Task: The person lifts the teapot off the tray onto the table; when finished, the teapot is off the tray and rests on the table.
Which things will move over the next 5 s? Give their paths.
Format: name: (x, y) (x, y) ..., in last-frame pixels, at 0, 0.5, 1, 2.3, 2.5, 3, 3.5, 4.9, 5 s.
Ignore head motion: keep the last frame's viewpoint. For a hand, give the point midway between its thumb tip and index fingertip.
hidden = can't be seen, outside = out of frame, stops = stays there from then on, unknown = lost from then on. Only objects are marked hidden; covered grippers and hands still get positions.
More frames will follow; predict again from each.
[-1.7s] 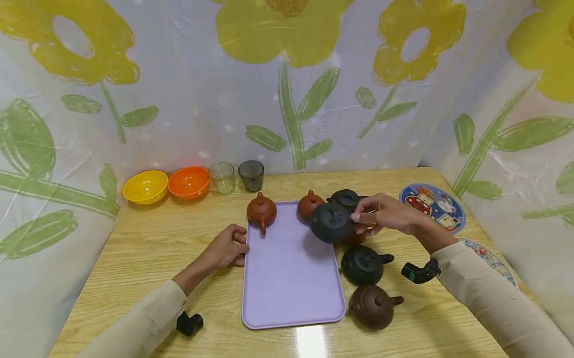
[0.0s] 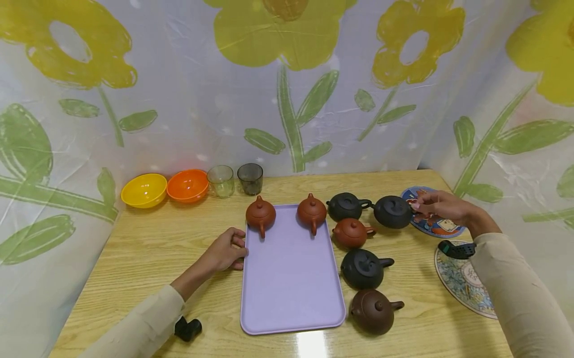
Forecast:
black clay teapot: (393, 212) (388, 219) (384, 218) stops
red clay teapot: (260, 215) (260, 215) (260, 215) (260, 215) (260, 215) (260, 215) (260, 214) (271, 210) (276, 209)
right hand: (404, 210) (398, 216) (393, 217) (311, 210) (288, 216) (259, 226) (255, 228) (277, 221) (283, 221)

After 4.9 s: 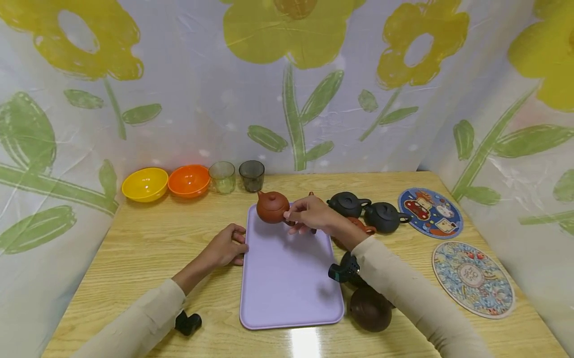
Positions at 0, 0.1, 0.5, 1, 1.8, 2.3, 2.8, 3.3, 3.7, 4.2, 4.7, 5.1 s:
red clay teapot: (273, 207) (277, 207) (306, 209) (335, 213) (386, 229) (397, 239) (395, 244) stops
right hand: (279, 218) (285, 218) (315, 220) (346, 223) (401, 238) (412, 246) (408, 249) (407, 250) (409, 225) (368, 216) (330, 210) (315, 205)

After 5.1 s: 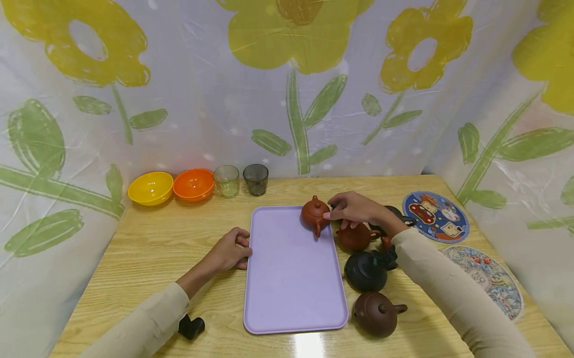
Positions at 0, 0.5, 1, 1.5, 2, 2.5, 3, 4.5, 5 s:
red clay teapot: (315, 215) (313, 215) (304, 216) (303, 217) (303, 217) (301, 216) (305, 215) (375, 248) (401, 264)
right hand: (319, 208) (311, 214) (303, 212) (308, 220) (307, 229) (307, 225) (314, 222) (392, 255) (420, 270)

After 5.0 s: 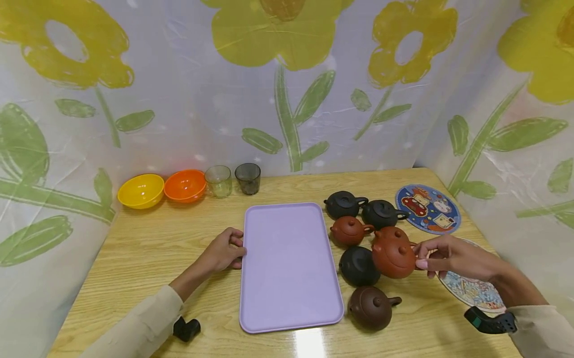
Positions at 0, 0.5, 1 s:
red clay teapot: (394, 258) (411, 272) (408, 276)
right hand: (412, 263) (430, 277) (427, 282)

